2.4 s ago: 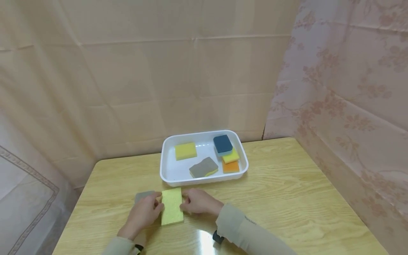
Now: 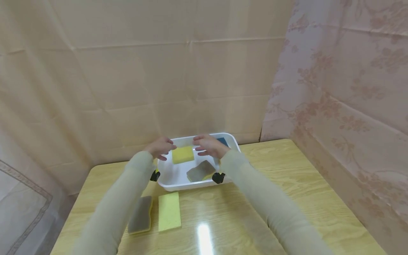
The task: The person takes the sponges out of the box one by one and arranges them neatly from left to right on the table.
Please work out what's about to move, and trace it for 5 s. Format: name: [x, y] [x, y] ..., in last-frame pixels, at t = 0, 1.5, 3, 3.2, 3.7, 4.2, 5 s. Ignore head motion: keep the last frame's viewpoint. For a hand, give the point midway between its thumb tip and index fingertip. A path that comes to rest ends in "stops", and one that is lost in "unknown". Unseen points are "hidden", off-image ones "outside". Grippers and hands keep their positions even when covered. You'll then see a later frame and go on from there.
right hand: [193, 141] [193, 149] [191, 152] [192, 152] [192, 152] [193, 152] [197, 148]

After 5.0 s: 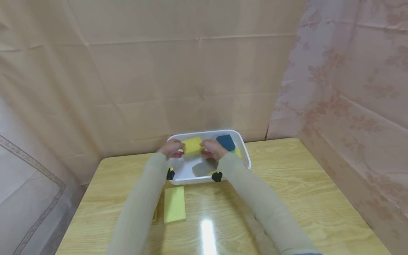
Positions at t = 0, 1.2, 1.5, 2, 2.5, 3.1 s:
yellow rectangular sponge: [193, 146] [197, 144] [196, 147] [196, 148] [198, 148] [201, 148]
left hand: [183, 144] [189, 149] [190, 151] [191, 148] stops

